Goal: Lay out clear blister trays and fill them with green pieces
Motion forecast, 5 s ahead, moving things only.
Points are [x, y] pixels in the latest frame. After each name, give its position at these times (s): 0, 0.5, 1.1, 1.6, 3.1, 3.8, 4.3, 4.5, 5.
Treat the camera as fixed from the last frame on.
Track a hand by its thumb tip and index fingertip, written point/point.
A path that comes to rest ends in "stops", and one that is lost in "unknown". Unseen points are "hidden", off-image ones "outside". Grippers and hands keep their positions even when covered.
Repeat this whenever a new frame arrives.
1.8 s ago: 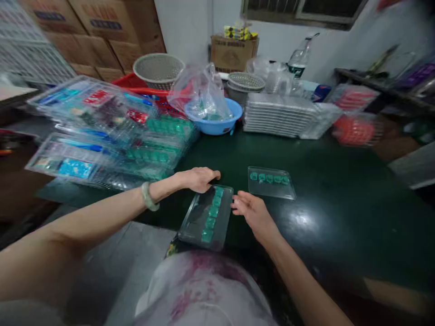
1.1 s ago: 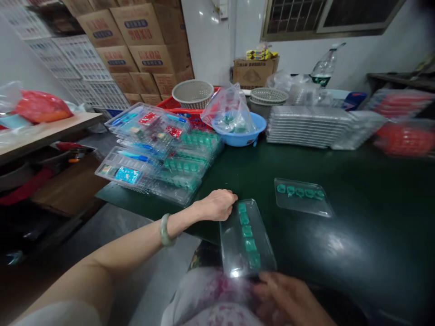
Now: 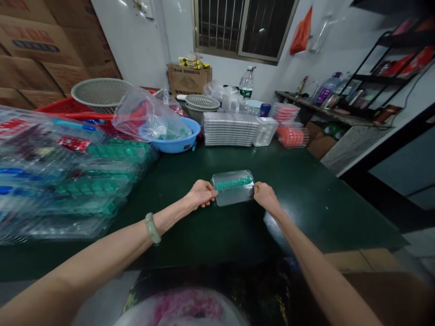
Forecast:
clear blister tray with green pieces: [233, 187] [238, 187] [239, 190] [234, 201] [94, 182] [84, 201] [104, 187] [103, 189] [100, 182]
left hand: [217, 191]/[214, 193] [236, 205]/[241, 172] [234, 208]/[238, 178] [217, 222]/[230, 185] [29, 195]/[54, 170] [18, 225]/[49, 190] [44, 202]/[81, 174] [44, 212]/[80, 173] [58, 185]/[76, 167]
right hand: [256, 190]/[253, 192] [254, 189]/[254, 192] [253, 192]/[250, 197] [234, 201]/[235, 201] [79, 186]/[89, 182] [62, 208]/[74, 208] [92, 198]/[100, 201] [117, 199]/[123, 200] [169, 194]/[174, 201]

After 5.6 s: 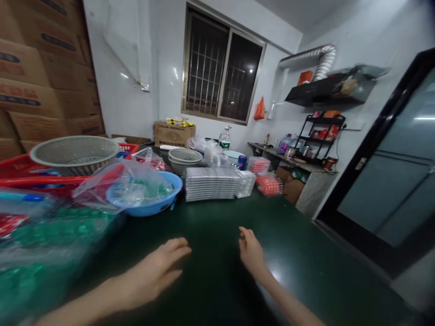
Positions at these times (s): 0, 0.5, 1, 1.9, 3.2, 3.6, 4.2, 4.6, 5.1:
stack of empty clear blister trays: hidden hidden [231, 175] [220, 170] [219, 173] [183, 284] outside outside outside
left hand: [175, 268]/[192, 249] [194, 269]/[204, 248] [196, 270]/[205, 247] unknown
right hand: [243, 239]/[238, 228] [247, 206]/[245, 199] [226, 184]/[227, 176] [208, 168]/[221, 157] [233, 167]/[223, 172] [190, 321]/[197, 255] unknown

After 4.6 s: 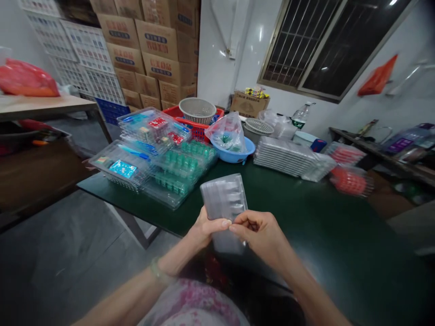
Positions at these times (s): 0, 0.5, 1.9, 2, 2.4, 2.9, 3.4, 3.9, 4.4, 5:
stack of empty clear blister trays: [226, 210] [217, 208] [210, 206] [201, 205] [207, 203] [223, 205] [222, 205] [221, 203] [222, 203] [179, 201]
empty clear blister tray: hidden hidden [262, 164] [258, 161] [233, 169] [238, 166] stops
left hand: [230, 223]/[233, 203] [216, 217]/[221, 202] [200, 206]/[205, 201] [191, 207]/[195, 203] [200, 205]/[203, 201] [227, 210]/[229, 202] [228, 208]/[229, 199] [225, 206]/[227, 199] [228, 206]/[229, 200] [175, 208]/[174, 203]
right hand: [232, 227]/[234, 235] [221, 223]/[219, 232] [271, 180]/[270, 185] [261, 184]/[259, 188] [236, 180]/[235, 183] [230, 212]/[229, 217] [231, 212]/[230, 215] [229, 208]/[228, 214] [231, 210]/[231, 216] [252, 209]/[252, 213]

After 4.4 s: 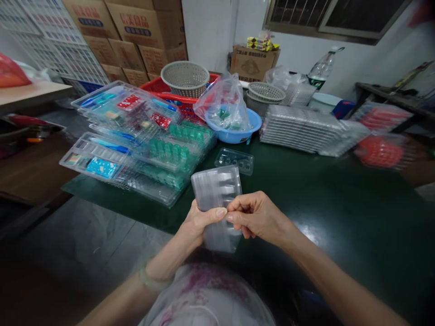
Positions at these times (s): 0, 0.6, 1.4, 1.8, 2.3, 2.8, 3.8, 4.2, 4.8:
stack of empty clear blister trays: [217, 206] [162, 211] [205, 198] [217, 204] [216, 204] [216, 204] [210, 204] [200, 206] [235, 213]
empty clear blister tray: hidden hidden hidden hidden hidden hidden [255, 174] [269, 159] [268, 158]
left hand: [225, 211]/[228, 200] [154, 223]/[155, 213] [212, 208]/[213, 191] [226, 217]/[227, 195] [224, 214]/[225, 199] [223, 216]/[225, 198] [211, 202]/[211, 194] [198, 205]/[200, 193] [247, 218]/[247, 204]
right hand: [230, 215]/[230, 223] [258, 213]/[258, 220] [213, 219]/[220, 223] [226, 225]/[230, 240] [225, 222]/[229, 238] [223, 223]/[228, 239] [271, 198]/[273, 203] [274, 170]/[271, 172] [241, 231]/[243, 236]

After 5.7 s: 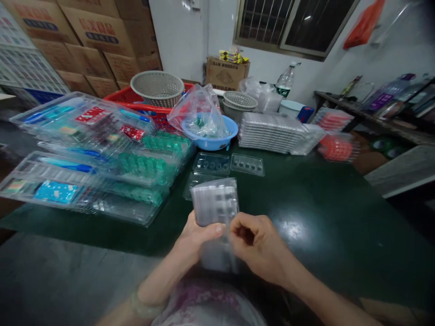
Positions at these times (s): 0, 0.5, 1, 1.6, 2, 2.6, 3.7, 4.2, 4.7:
stack of empty clear blister trays: [216, 222] [175, 214] [189, 225] [182, 218] [199, 241] [193, 244] [200, 242] [194, 243] [198, 234]
empty clear blister tray: hidden [252, 188] [251, 187] [253, 187] [253, 187] [255, 188] [252, 179] [249, 177] [249, 174]
left hand: [221, 225]/[219, 209] [174, 221]/[174, 215] [187, 235]/[192, 216] [182, 262]/[190, 217] [209, 269]/[226, 217] [237, 201]/[246, 199] [207, 269]/[230, 213] [182, 274]/[220, 225] [189, 263]/[224, 210]
right hand: [239, 233]/[243, 243] [256, 203]/[254, 206] [255, 201]/[256, 206] [257, 202]/[258, 205] [258, 201]/[259, 204] [264, 183]/[266, 187] [289, 178]/[282, 175] [256, 195]/[253, 190] [267, 184]/[262, 177]

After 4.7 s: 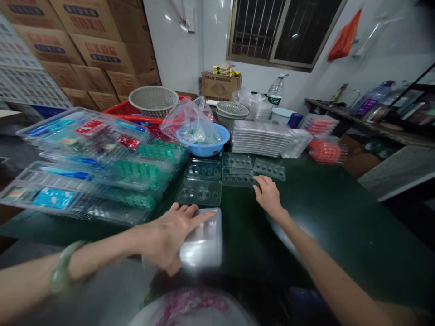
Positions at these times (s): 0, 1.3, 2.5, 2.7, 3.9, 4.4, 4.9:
stack of empty clear blister trays: [189, 237] [228, 230] [226, 230] [226, 230] hidden [193, 219] [202, 221]
empty clear blister tray: hidden hidden hidden hidden [196, 214] [188, 215] [170, 218]
left hand: [176, 263]/[212, 212] [233, 229]/[235, 226] [227, 229]/[226, 219] [227, 228]/[226, 219] unknown
right hand: [256, 186]/[252, 180] [234, 237]/[235, 256] [231, 238]/[228, 250] [231, 237]/[231, 254] [196, 237]/[195, 241] [199, 249]/[204, 248] [209, 233]/[212, 243]

